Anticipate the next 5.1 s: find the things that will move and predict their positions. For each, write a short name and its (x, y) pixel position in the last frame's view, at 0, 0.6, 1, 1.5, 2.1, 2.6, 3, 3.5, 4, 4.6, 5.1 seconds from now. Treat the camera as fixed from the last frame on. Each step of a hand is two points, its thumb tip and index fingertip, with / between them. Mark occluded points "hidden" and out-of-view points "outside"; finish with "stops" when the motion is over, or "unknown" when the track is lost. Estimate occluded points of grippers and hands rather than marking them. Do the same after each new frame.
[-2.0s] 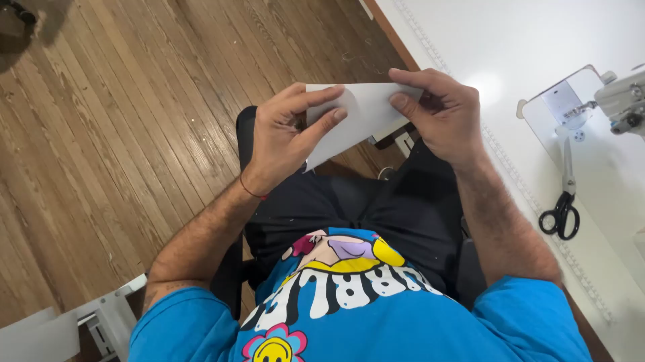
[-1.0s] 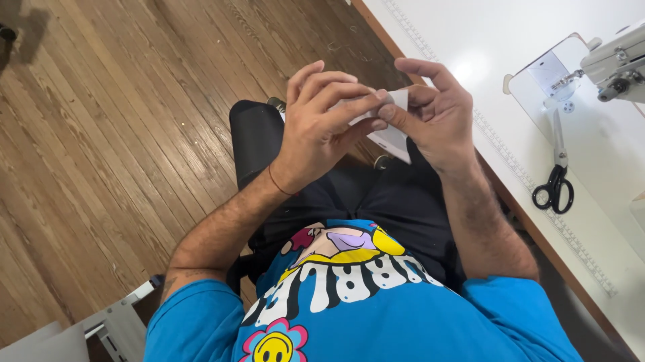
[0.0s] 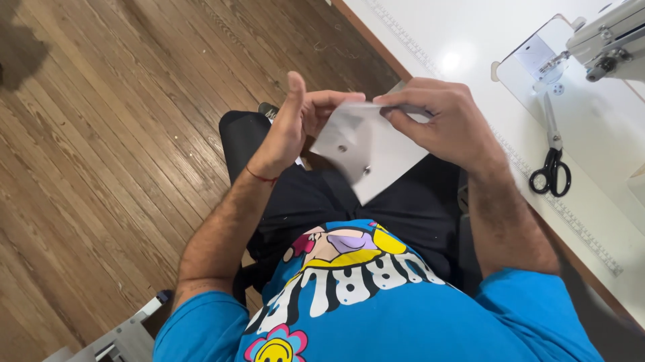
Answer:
white fabric piece with two eyelets: (371, 146) (389, 148) (383, 150) (379, 152) (404, 119) (441, 102) (461, 88) (458, 77) (478, 56) (482, 52) (482, 53)
left hand: (292, 77)/(363, 99) (382, 133)/(380, 135) (382, 133)/(379, 132) (371, 129)/(368, 135) (399, 84)/(395, 83) (502, 83)/(497, 81) (510, 88)/(506, 84) (503, 105)/(516, 88) (516, 82)/(532, 70) (520, 78)/(538, 66) (520, 79)/(538, 67)
right hand: (386, 109)/(373, 102) (398, 176)/(382, 111) (392, 140)/(383, 130) (399, 136)/(393, 131) (434, 120)/(430, 128) (473, 127)/(461, 138) (471, 125)/(461, 141) (461, 132)/(476, 124) (483, 107)/(490, 100) stops

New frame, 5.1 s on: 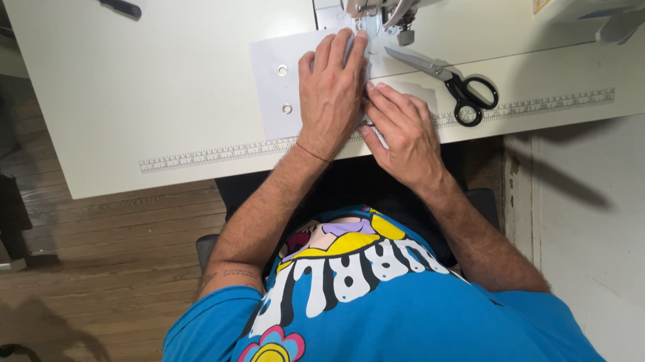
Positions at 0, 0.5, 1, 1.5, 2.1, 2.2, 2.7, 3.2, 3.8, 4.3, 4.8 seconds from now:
white fabric piece with two eyelets: (307, 83) (306, 84) (310, 86) (309, 83) (309, 82) (309, 82) (307, 74) (308, 72) (302, 67) (301, 62) (297, 53)
left hand: (360, 59)/(360, 34) (364, 69)/(363, 52) (367, 71)/(344, 41) (366, 70)/(341, 39) (367, 69)/(344, 41) (367, 67)/(342, 40) (365, 62)/(340, 33) (365, 57)/(342, 30) (352, 64)/(343, 26) (351, 60)/(345, 23) (350, 56)/(343, 9)
right hand: (362, 124)/(363, 105) (363, 126)/(365, 103) (540, 70)/(599, 28) (539, 74)/(585, 32) (544, 73)/(590, 37) (541, 74)/(587, 40) (544, 73)/(563, 54) (356, 134)/(368, 93) (351, 135)/(363, 95) (348, 133)/(363, 89) (345, 130)/(362, 80)

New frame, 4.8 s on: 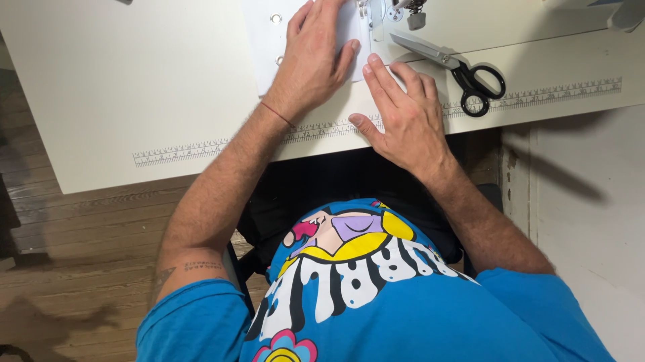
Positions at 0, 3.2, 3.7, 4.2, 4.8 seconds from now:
white fabric piece with two eyelets: (300, 38) hidden hidden (294, 41) (280, 77)
black-handled scissors: (457, 65) (457, 65) (457, 65) (463, 64) (411, 83)
right hand: (351, 118)/(367, 67) (555, 51)/(611, 3) (542, 76)/(592, 49) (490, 99)/(495, 82) (406, 125)/(420, 149)

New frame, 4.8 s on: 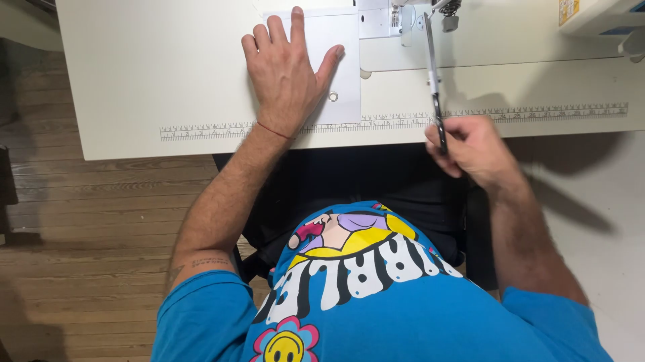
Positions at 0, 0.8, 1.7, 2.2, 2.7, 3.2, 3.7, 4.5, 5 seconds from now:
white fabric piece with two eyelets: (312, 68) (306, 78) (264, 89) stops
white fabric piece with two eyelets: hidden hidden hidden hidden hidden (356, 123) (377, 129) (381, 124) (384, 126)
black-handled scissors: (434, 85) (374, 78) (452, 97) (568, 77) stops
left hand: (342, 45)/(291, 12) (324, 47)/(286, 29) (272, 44)/(227, 18) unknown
right hand: (424, 128)/(435, 153) (383, 85)/(386, 130) (452, 133)/(479, 141) (490, 105)/(502, 100) (397, 110)/(372, 68) (369, 104)/(367, 84) (396, 87)/(393, 75) (405, 78)/(395, 74) (422, 111)/(402, 86)

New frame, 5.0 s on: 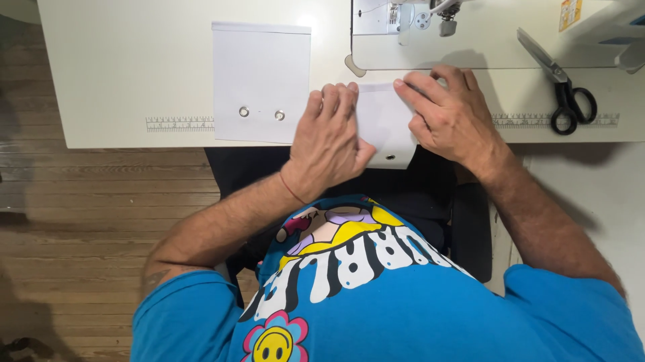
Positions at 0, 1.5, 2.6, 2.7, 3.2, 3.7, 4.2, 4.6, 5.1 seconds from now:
white fabric piece with two eyelets: (378, 123) (349, 83) (347, 74) (347, 74) (347, 72) (347, 72) stops
left hand: (366, 140)/(349, 83) (396, 103)/(392, 62) (394, 94)/(393, 51) (396, 94)/(394, 49) (393, 70)/(392, 51) (394, 69)/(381, 61) stops
right hand: (417, 109)/(399, 83) (393, 138)/(387, 117) (391, 130)/(387, 114) (392, 129)/(386, 114) (368, 141)/(385, 106) (367, 142)/(386, 105) (563, 74)/(636, 45) (562, 75)/(601, 54) (559, 80)/(637, 48)

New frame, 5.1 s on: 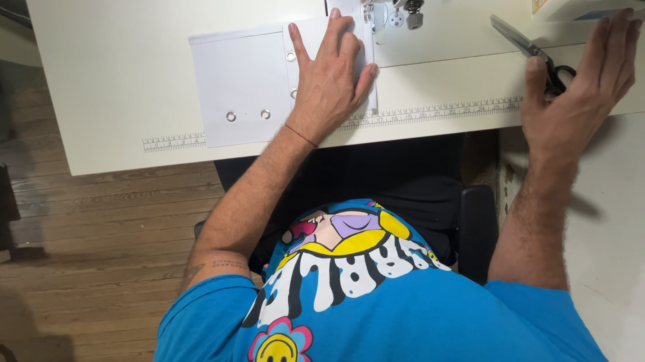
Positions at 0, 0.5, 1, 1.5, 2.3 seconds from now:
white fabric piece with two eyelets: (326, 68) (326, 57) (327, 60) (324, 58) (322, 46)
left hand: (374, 62)/(359, 54) (372, 52)/(358, 45) (373, 56)/(357, 50) (372, 54)/(356, 47) (368, 37)/(353, 26)
right hand: (534, 57)/(608, 17) (535, 56)/(601, 20) (532, 53)/(574, 33) (374, 125)/(389, 86) (347, 124)/(366, 80)

